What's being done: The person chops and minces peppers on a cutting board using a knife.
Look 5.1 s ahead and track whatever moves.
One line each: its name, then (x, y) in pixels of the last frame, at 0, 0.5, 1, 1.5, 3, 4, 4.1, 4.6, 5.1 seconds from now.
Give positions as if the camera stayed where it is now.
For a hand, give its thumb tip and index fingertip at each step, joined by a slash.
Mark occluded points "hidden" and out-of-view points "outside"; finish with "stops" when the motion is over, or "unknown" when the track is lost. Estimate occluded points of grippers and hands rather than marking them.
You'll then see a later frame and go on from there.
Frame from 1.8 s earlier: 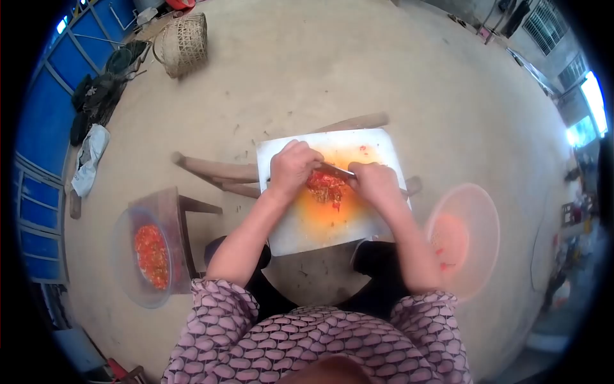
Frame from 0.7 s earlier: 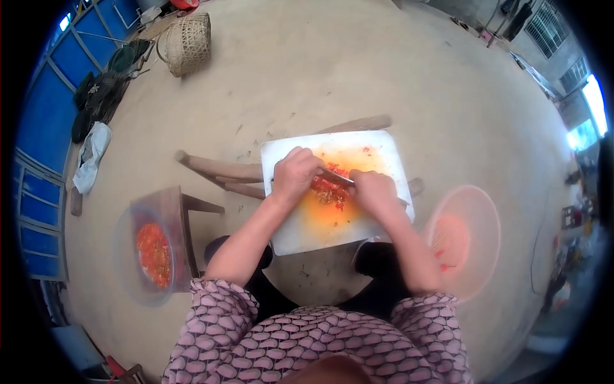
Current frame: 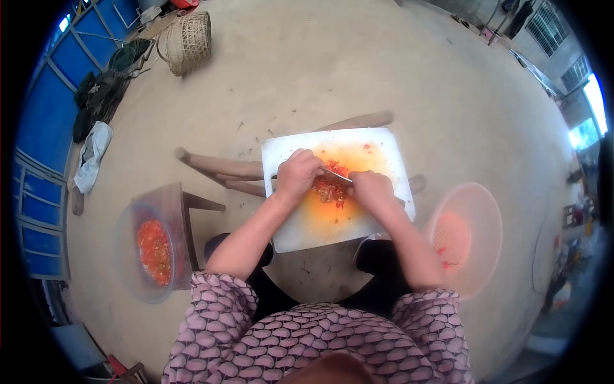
kitchen knife: (341, 179) (341, 181) (342, 185) (345, 181) (343, 185) (340, 173) (342, 175) (340, 172) (340, 166)
left hand: (320, 171)/(321, 166) (317, 175)/(317, 171) (321, 180)/(321, 176) (321, 172)/(321, 168) (322, 179)/(321, 176) (319, 164)/(319, 161) (319, 167)/(318, 164) (319, 164)/(318, 161) (317, 158)/(316, 155)
right hand: (352, 191)/(355, 187) (353, 192)/(356, 188) (352, 196)/(356, 194) (355, 190)/(359, 186) (354, 194)/(358, 190) (352, 180)/(355, 177) (355, 183)/(358, 179) (353, 180)/(357, 176) (350, 173)/(356, 169)

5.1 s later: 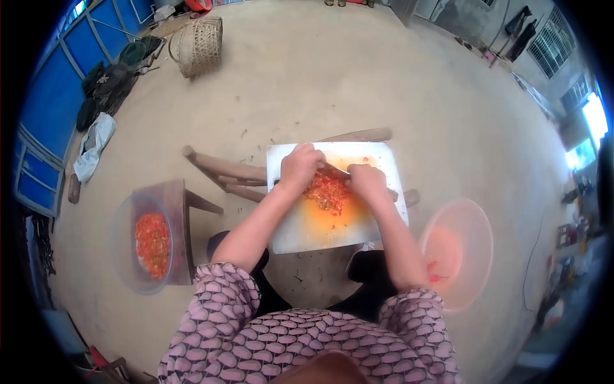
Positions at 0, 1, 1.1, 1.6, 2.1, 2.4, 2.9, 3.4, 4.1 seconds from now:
kitchen knife: (341, 174) (336, 182) (336, 183) (337, 187) (343, 169) (348, 136) (348, 166) (343, 181) (336, 174)
left hand: (320, 165)/(320, 162) (316, 174)/(315, 170) (317, 175)/(317, 170) (317, 177)/(316, 172) (315, 158)/(313, 145) (300, 143)/(295, 130) (289, 140)/(287, 133) (288, 138)/(286, 133) (304, 169)/(308, 160)
right hand: (350, 181)/(355, 178) (346, 192)/(349, 190) (346, 191)/(349, 190) (349, 193)/(350, 192) (355, 179)/(360, 178) (362, 146)/(362, 143) (361, 184)/(365, 179) (350, 198)/(355, 196) (351, 179)/(351, 177)

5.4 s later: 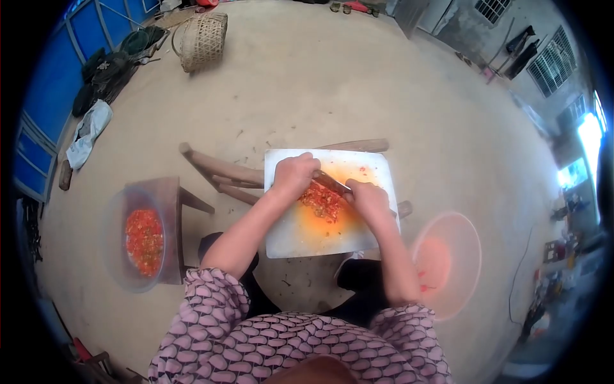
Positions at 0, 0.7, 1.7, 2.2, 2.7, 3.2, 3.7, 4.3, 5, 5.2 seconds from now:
kitchen knife: (337, 186) (331, 186) (330, 190) (335, 192) (334, 196) (338, 195) (333, 195) (324, 207) (335, 193) (334, 196)
left hand: (314, 172)/(312, 171) (310, 170)/(310, 170) (311, 179)/(310, 178) (313, 178)/(313, 177) (312, 184)/(311, 182) (316, 179)/(314, 178) (312, 182)/(311, 180) (296, 191)/(298, 191) (308, 180)/(308, 179) (312, 183)/(310, 181)
right hand: (348, 196)/(349, 192) (342, 196)/(344, 192) (341, 204)/(342, 200) (346, 202)/(346, 196) (345, 209)/(347, 204) (349, 204)/(350, 199) (344, 206)/(346, 201) (336, 215)/(336, 211) (345, 202)/(348, 198) (343, 206)/(346, 202)

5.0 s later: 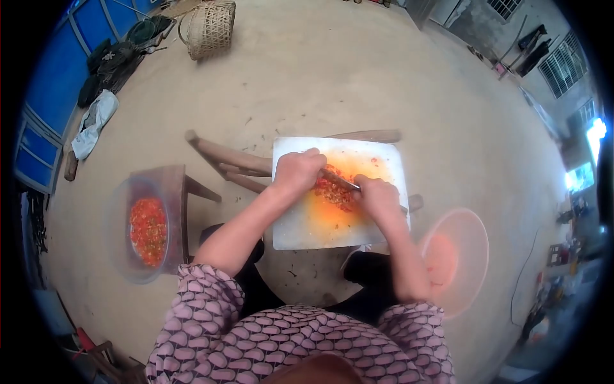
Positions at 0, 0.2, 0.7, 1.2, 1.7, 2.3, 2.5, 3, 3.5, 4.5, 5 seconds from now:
kitchen knife: (346, 184) (345, 188) (346, 185) (337, 207) (347, 183) (350, 185) (348, 185) (342, 191) stops
left hand: (318, 170)/(318, 169) (322, 173)/(320, 171) (318, 169)/(317, 171) (308, 198)/(308, 193) (318, 164)/(318, 164) (324, 166)/(322, 165) (325, 170)/(323, 168) (324, 176)/(323, 172) (328, 178)/(327, 174) (325, 177)/(323, 174) (322, 174)/(321, 171)
right hand: (356, 194)/(360, 190) (354, 198)/(356, 194) (354, 197)/(357, 192) (349, 219)/(352, 215) (360, 191)/(364, 187) (357, 195)/(360, 190) (357, 195)/(359, 191) (351, 202)/(354, 198) (354, 204)/(356, 200) stops

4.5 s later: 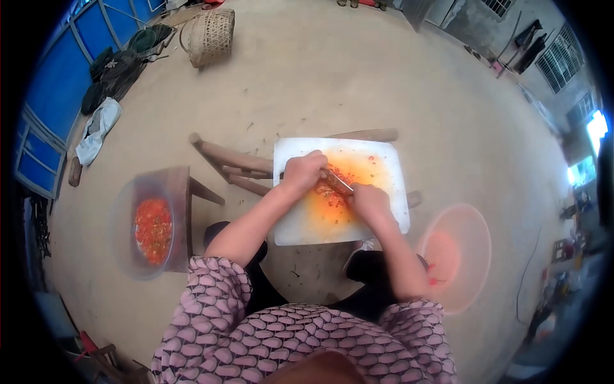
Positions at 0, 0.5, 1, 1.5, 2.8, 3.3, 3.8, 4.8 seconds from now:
left hand: (324, 174)/(322, 170) (320, 171)/(320, 168) (318, 176)/(317, 171) (320, 178)/(318, 172) (320, 166)/(318, 164) (327, 175)/(325, 171) (324, 177)/(321, 172) (321, 162)/(319, 159)

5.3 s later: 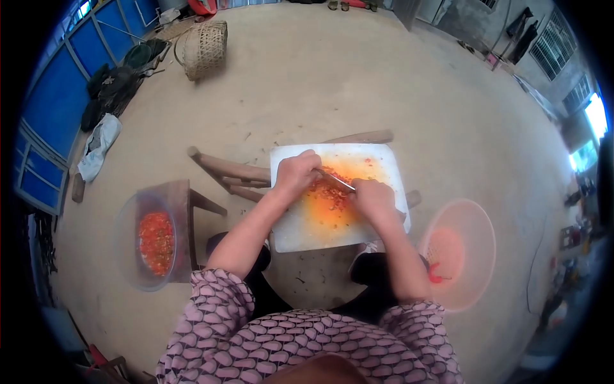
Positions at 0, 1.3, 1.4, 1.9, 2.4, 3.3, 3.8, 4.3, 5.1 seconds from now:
kitchen knife: (342, 185) (337, 187) (340, 188) (342, 187) (331, 172) (340, 179) (337, 185) (335, 187) (339, 179)
left hand: (315, 172)/(313, 168) (314, 173)/(313, 171) (313, 177)/(313, 173) (319, 174)/(317, 170) (310, 157)/(311, 156) (323, 166)/(324, 162) (319, 172)/(318, 169) (317, 174)/(317, 172) (317, 163)/(316, 160)
right hand: (356, 194)/(357, 193) (349, 196)/(351, 196) (354, 196)/(355, 195) (355, 195)/(357, 193) (340, 181)/(345, 181) (349, 190)/(351, 190) (345, 197)/(349, 198) (344, 199)/(347, 199) (346, 190)/(350, 187)

